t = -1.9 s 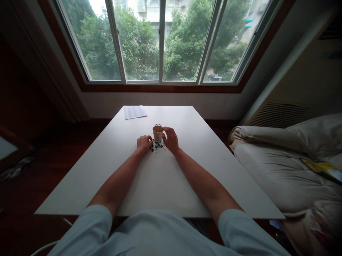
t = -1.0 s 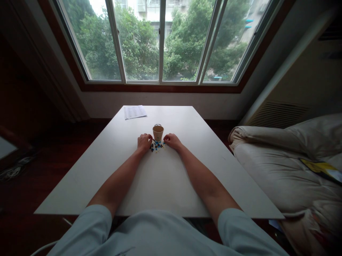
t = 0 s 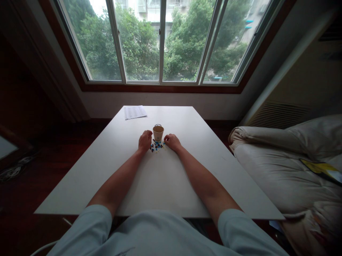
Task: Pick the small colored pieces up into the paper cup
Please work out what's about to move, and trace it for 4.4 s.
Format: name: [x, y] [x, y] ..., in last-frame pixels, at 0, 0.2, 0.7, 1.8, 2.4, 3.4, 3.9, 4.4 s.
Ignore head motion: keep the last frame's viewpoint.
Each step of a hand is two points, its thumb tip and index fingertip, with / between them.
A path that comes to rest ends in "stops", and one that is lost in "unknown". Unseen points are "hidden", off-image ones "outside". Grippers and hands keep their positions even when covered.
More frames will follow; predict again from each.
left hand: [150, 135]/[153, 135] [151, 134]/[153, 134] [153, 136]/[154, 135] [155, 137]/[157, 128] [155, 137]/[158, 130] [151, 141]/[153, 140] stops
right hand: [166, 141]/[165, 141] [166, 141]/[165, 141] [168, 137]/[166, 136] [168, 136]/[165, 137] [170, 134]/[166, 132] [170, 140]/[169, 140] [166, 143]/[162, 144] [165, 142]/[161, 142]

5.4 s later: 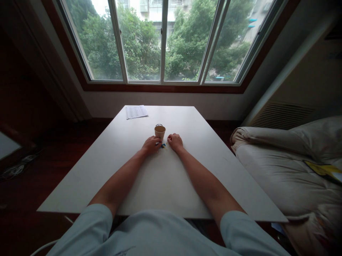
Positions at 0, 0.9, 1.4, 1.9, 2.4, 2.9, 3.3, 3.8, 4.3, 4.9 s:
left hand: [162, 144]/[162, 144] [162, 141]/[160, 142] [151, 139]/[151, 140] [151, 138]/[154, 138] [156, 139]/[158, 140] [159, 140]/[161, 140] [160, 140]/[162, 139] [159, 140]/[161, 139] [159, 148]/[159, 140] [159, 149]/[157, 142]
right hand: [169, 138]/[168, 139] [168, 139]/[167, 140] [164, 140]/[163, 141] [167, 139]/[164, 139] [165, 138]/[161, 138] [166, 139]/[163, 139] [166, 139]/[162, 139] [165, 139]/[163, 139] stops

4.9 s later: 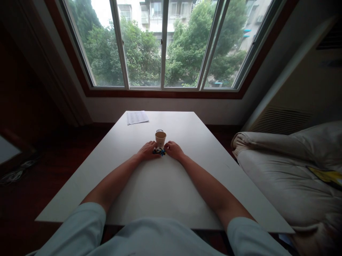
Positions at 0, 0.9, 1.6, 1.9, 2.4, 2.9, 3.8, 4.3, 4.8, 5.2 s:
left hand: [160, 156]/[157, 149] [153, 145]/[150, 145] [155, 153]/[156, 146] [154, 149]/[155, 145] stops
right hand: [166, 149]/[165, 148] [160, 155]/[163, 144] [167, 146]/[167, 146] [168, 151]/[165, 147] [168, 149]/[166, 145] [172, 146]/[170, 147] [169, 147]/[167, 146] stops

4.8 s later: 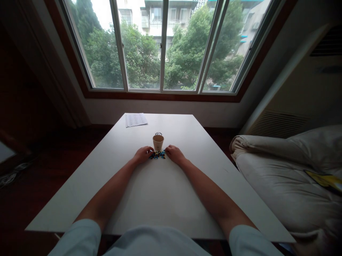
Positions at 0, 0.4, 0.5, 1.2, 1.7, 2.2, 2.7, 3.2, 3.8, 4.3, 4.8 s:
right hand: [167, 151]/[166, 153] [167, 151]/[165, 152] [167, 151]/[165, 152] [167, 145]/[164, 145] [164, 137]/[161, 137] [170, 139]/[168, 138] [167, 154]/[170, 152] [167, 152]/[168, 152] [170, 143]/[167, 144] stops

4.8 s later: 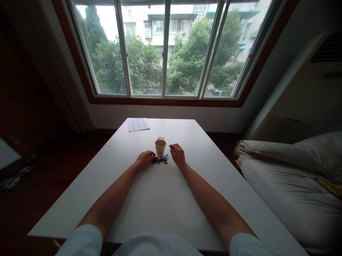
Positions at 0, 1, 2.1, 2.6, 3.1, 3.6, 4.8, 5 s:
right hand: [172, 148]/[169, 147] [171, 148]/[168, 145] [165, 151]/[163, 145] [169, 156]/[174, 158] [170, 158]/[171, 158] [170, 154]/[172, 155] [170, 148]/[166, 144] [165, 150]/[163, 141]

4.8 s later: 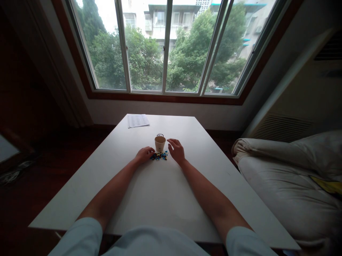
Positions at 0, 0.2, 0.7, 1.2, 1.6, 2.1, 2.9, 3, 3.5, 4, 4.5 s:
right hand: [170, 145]/[167, 140] [165, 146]/[164, 137] [161, 151]/[160, 140] [166, 146]/[165, 140] [170, 153]/[169, 152] [170, 154]/[169, 154] [168, 153]/[167, 150] [167, 153]/[166, 151] [169, 151]/[168, 151] [171, 149]/[168, 151] [165, 155]/[164, 152]

